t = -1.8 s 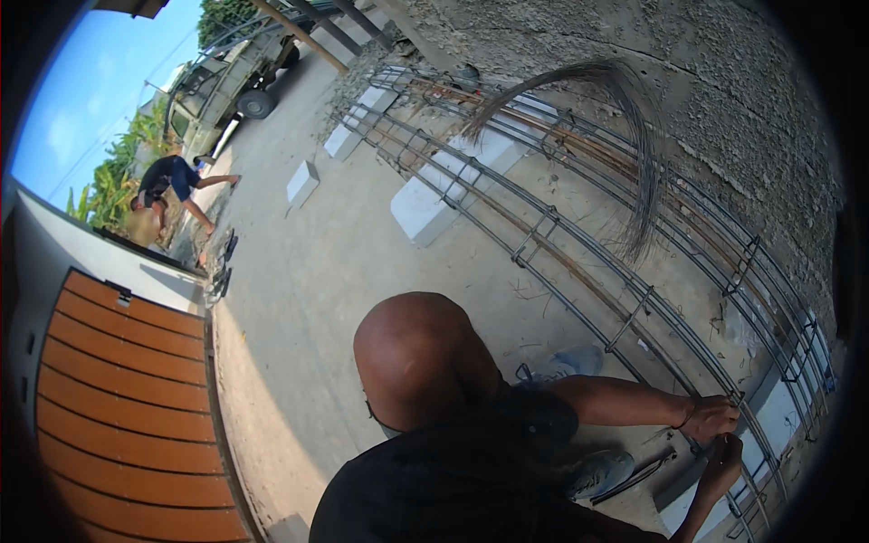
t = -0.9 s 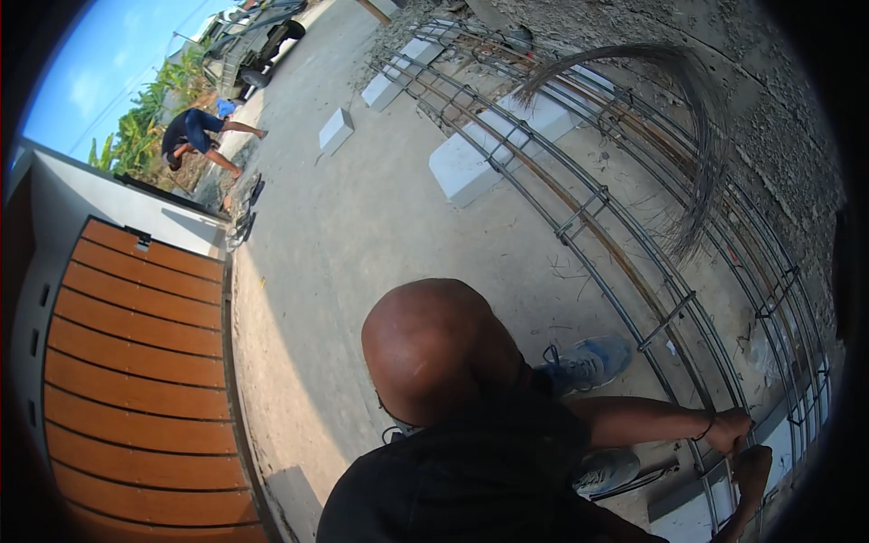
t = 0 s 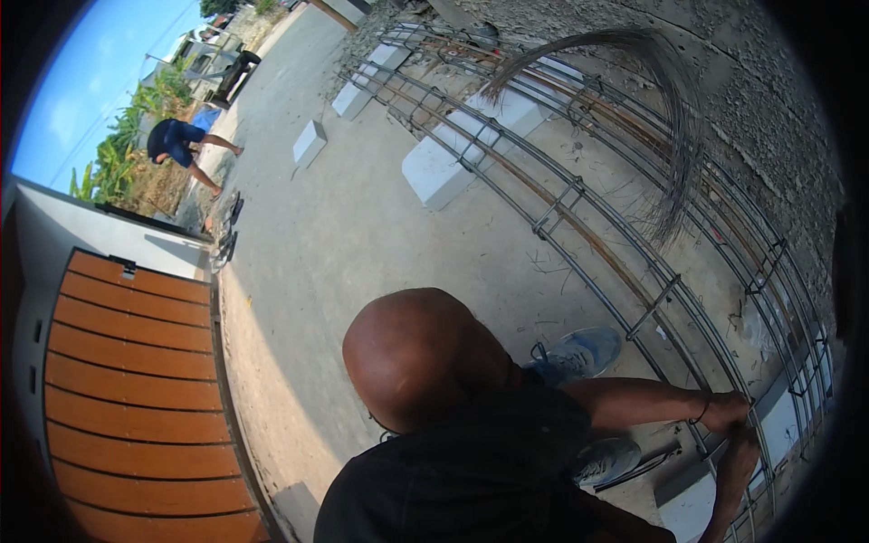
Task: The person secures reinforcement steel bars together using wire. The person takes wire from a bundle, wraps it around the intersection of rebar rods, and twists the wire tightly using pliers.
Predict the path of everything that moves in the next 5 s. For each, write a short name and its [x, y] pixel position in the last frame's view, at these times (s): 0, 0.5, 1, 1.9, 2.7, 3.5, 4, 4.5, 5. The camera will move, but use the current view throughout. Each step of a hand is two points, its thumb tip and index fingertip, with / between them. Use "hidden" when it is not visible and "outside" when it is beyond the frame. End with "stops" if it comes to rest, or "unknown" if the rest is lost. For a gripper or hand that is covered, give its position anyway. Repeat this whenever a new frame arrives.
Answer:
metal tying pliers: [642, 467] [642, 467] [642, 467] [642, 467] [648, 468] [650, 479] [654, 475] [645, 509] [728, 504]
left hand: [732, 436]/[731, 427] [726, 433]/[729, 430] [725, 432]/[727, 431] [728, 446]/[733, 444] [718, 424]/[720, 422] [714, 416]/[718, 414] [716, 431]/[721, 429] [710, 435]/[714, 435] [706, 459]/[707, 465]
right hand: [738, 440]/[742, 436] [735, 442]/[738, 436] [730, 460]/[735, 447] [679, 495]/[677, 499] [628, 465]/[636, 476] [634, 478]/[638, 489] [627, 479]/[640, 489] [625, 520]/[629, 523] outside/[711, 521]

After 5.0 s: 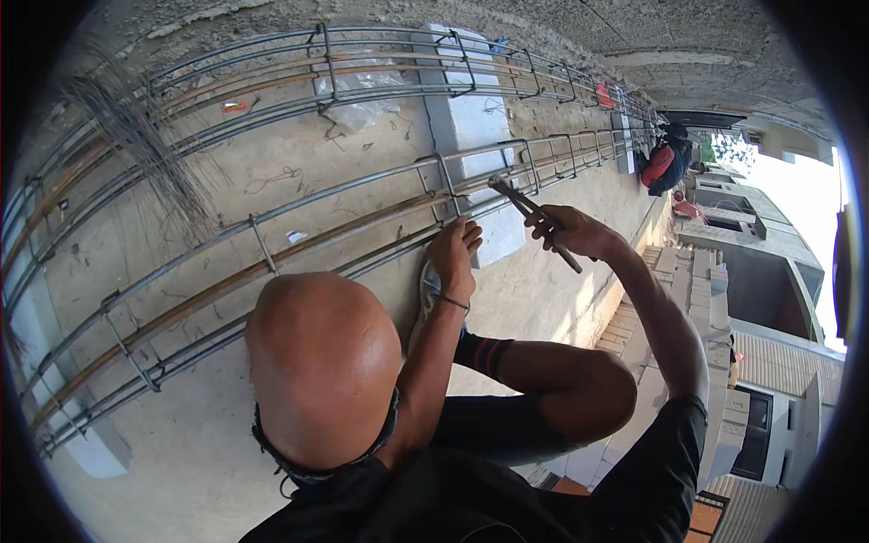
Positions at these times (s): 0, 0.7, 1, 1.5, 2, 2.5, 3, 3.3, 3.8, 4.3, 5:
metal tying pliers: [531, 214] [512, 190] [512, 193] [510, 190] [509, 186] [523, 210] [518, 186] [525, 214] [518, 194] [518, 186] [522, 180]
left hand: [461, 219]/[465, 216] [474, 208]/[472, 203] [472, 208]/[471, 203] [474, 210]/[470, 206] [494, 199]/[509, 196] [502, 183]/[499, 205] [484, 165]/[489, 178] [498, 185]/[489, 208] [498, 168]/[501, 187] [498, 164]/[508, 175] [486, 156]/[500, 165]
right hand: [556, 242]/[533, 227] [561, 192]/[521, 193] [558, 199]/[523, 200] [553, 206]/[534, 199] [538, 182]/[534, 164] [552, 230]/[554, 221] [547, 172]/[544, 157] [552, 246]/[560, 246] [554, 196]/[554, 184] [558, 182]/[564, 176] [547, 163]/[552, 155]

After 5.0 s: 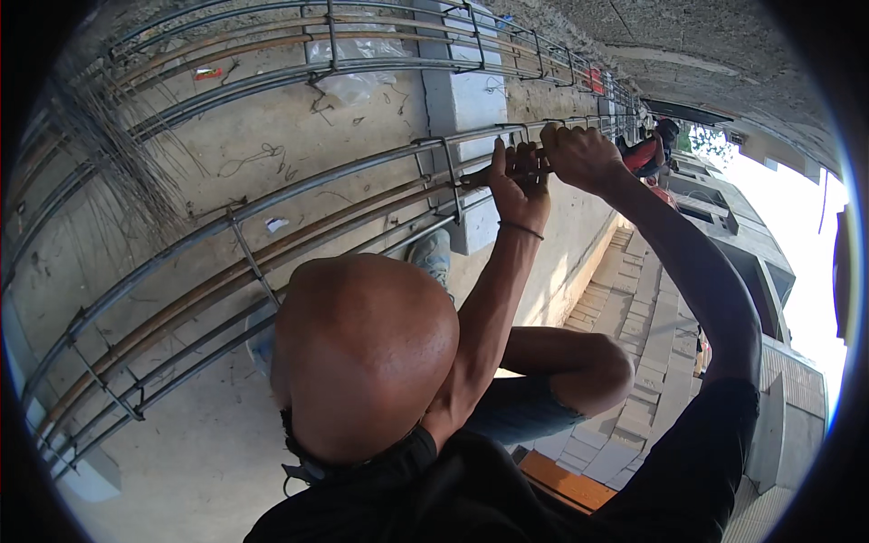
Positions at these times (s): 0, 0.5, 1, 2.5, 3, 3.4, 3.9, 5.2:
metal tying pliers: [521, 171] [520, 206] [514, 193] [513, 215] [510, 182] [510, 210] [522, 202] [519, 182]
left hand: [483, 141]/[497, 153] [499, 175]/[496, 196] [474, 156]/[500, 155] [484, 171]/[480, 197] [485, 154]/[490, 168] [490, 175]/[482, 203] [502, 167]/[494, 190] [495, 160]/[502, 173]
right hand: [547, 155]/[553, 147] [549, 229]/[550, 223] [546, 202]/[550, 184] [531, 246]/[552, 253] [551, 191]/[552, 172] [542, 239]/[552, 244] [564, 242]/[570, 222] [550, 197]/[557, 194]

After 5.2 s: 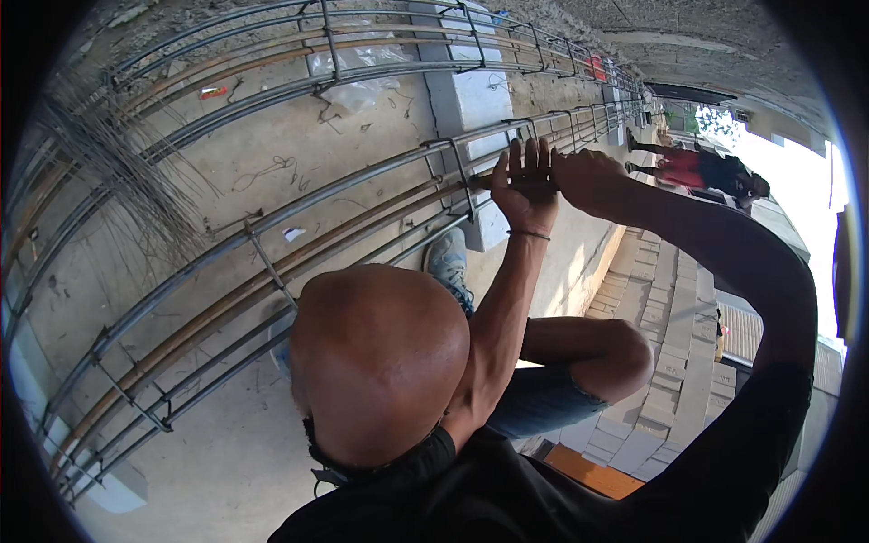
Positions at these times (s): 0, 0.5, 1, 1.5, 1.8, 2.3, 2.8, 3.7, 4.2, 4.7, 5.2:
metal tying pliers: [530, 176] [532, 206] [492, 161] [519, 204] [580, 231] [550, 209] [521, 209] hidden hidden hidden hidden
left hand: [505, 156]/[512, 169] [488, 178]/[490, 203] [482, 144]/[485, 148] [529, 206]/[524, 183] [579, 234]/[559, 217] [486, 143]/[484, 116] [258, 21]/[231, 16] unknown
right hand: [562, 189]/[569, 185] [556, 232]/[568, 233] [526, 165]/[519, 146] [561, 231]/[558, 221] [556, 274]/[550, 264] [528, 240]/[522, 243] [509, 219]/[519, 228] [84, 75]/[111, 57] [113, 23]/[112, 36] [114, 24]/[131, 5] [105, 25]/[120, 18]

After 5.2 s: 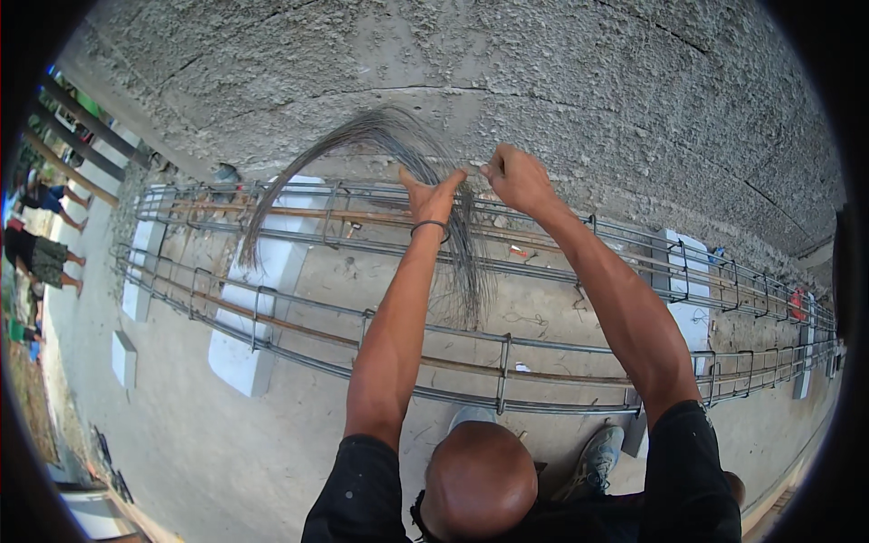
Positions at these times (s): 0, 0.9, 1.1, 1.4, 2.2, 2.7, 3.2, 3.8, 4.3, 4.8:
bundle of tie wire: [373, 128] [323, 178] [365, 143] [398, 152] [387, 144] stops
thin tie wire strands: [472, 168] hidden hidden hidden [818, 387] [801, 443] [751, 430] [796, 406] [815, 408] [817, 396]
left hand: [466, 170]/[401, 167] [262, 194]/[266, 179] [296, 161]/[312, 145] [299, 160]/[319, 141] [755, 334]/[787, 243] [794, 403]/[810, 391] [713, 416]/[713, 414] [782, 427]/[790, 393] [796, 416]/[786, 411] [817, 399]/[804, 401]
right hand: [484, 170]/[491, 170] [650, 245]/[641, 243] [707, 309]/[702, 308] [757, 287]/[751, 282] unknown

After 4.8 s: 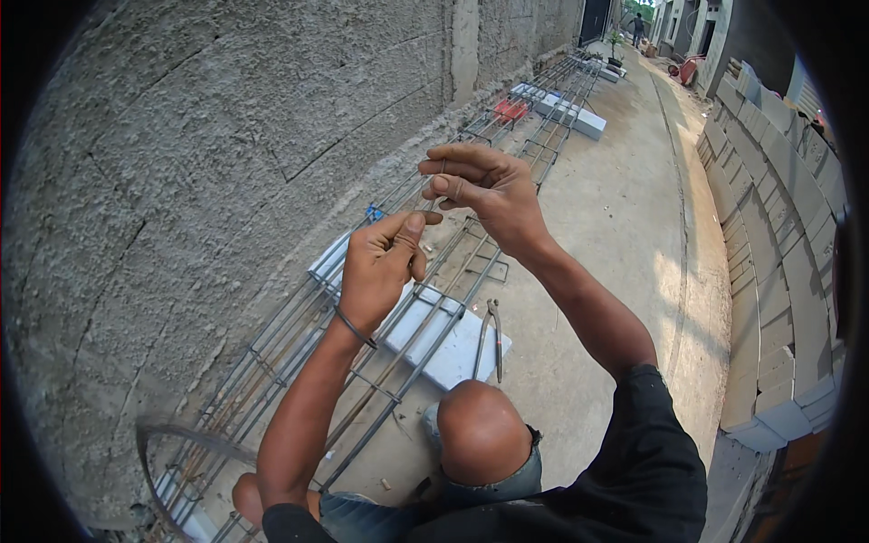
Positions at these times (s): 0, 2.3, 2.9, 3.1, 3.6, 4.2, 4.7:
thin tie wire strands: [436, 201] [404, 135] [232, 117] [217, 117] [231, 132] [231, 143] [233, 150]
right hand: [439, 181]/[433, 153] [423, 156]/[384, 139] [256, 204]/[270, 114] [258, 152]/[243, 133] [271, 157]/[253, 159] [271, 166]/[254, 164] [268, 173]/[256, 178]

